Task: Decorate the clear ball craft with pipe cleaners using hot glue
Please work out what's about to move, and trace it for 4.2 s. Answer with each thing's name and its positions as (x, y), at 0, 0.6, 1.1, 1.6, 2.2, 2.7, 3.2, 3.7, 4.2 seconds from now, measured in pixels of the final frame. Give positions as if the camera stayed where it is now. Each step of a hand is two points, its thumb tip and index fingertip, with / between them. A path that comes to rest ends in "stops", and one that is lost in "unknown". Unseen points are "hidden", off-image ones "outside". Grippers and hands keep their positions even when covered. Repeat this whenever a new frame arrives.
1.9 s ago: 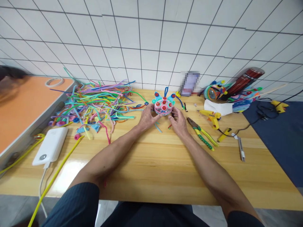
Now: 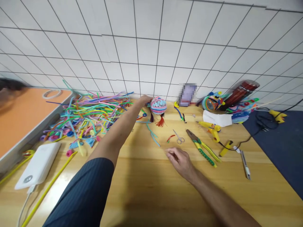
pink and blue pipe-cleaner ball craft: hidden (163, 102) (160, 100) (161, 99) (160, 100) (160, 100) (160, 100) (160, 98) (162, 115)
right hand: (168, 153)/(165, 153) (167, 153)/(164, 157) (166, 154)/(164, 155) (169, 150)/(169, 156) (180, 143)/(180, 145) (167, 145)/(168, 147) (170, 109)/(172, 111) (156, 104)/(164, 91) (158, 122)/(171, 106)

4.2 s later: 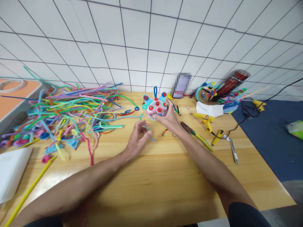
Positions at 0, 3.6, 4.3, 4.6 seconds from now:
pink and blue pipe-cleaner ball craft: (156, 108) (158, 127) (159, 128) (160, 130)
left hand: (151, 131)/(146, 122) (159, 141)/(148, 117) (154, 135)/(147, 119) (156, 141)/(149, 133)
right hand: (152, 116)/(165, 98) (170, 134)/(171, 130) (168, 137)/(171, 131) (170, 142)/(170, 142)

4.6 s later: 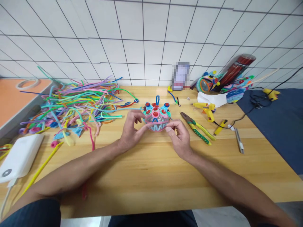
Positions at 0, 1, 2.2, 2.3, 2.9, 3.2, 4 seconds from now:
pink and blue pipe-cleaner ball craft: (157, 117) (152, 111) stops
left hand: (151, 125)/(145, 119) (164, 153)/(156, 148) (162, 146)/(155, 144) (161, 143)/(156, 144) (155, 138)/(161, 136) (142, 123)/(146, 122) (150, 120)/(146, 107)
right hand: (166, 127)/(167, 127) (157, 143)/(159, 146) (158, 138)/(159, 138) (160, 134)/(159, 134) (158, 138)/(161, 145) (157, 138)/(159, 139) (164, 115)/(166, 107)

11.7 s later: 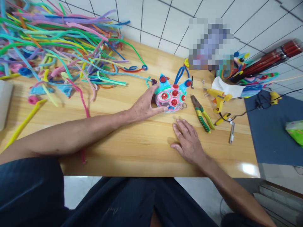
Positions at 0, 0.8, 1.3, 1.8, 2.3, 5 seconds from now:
right hand: (169, 143)/(172, 123) (168, 153)/(169, 133) (162, 167)/(161, 141) (154, 167)/(151, 142) (148, 174)/(145, 147) (150, 160)/(148, 140)

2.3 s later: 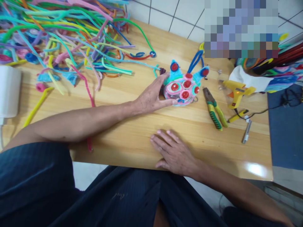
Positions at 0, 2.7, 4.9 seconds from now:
right hand: (152, 167)/(150, 140) (155, 154)/(153, 134) outside/(266, 72)

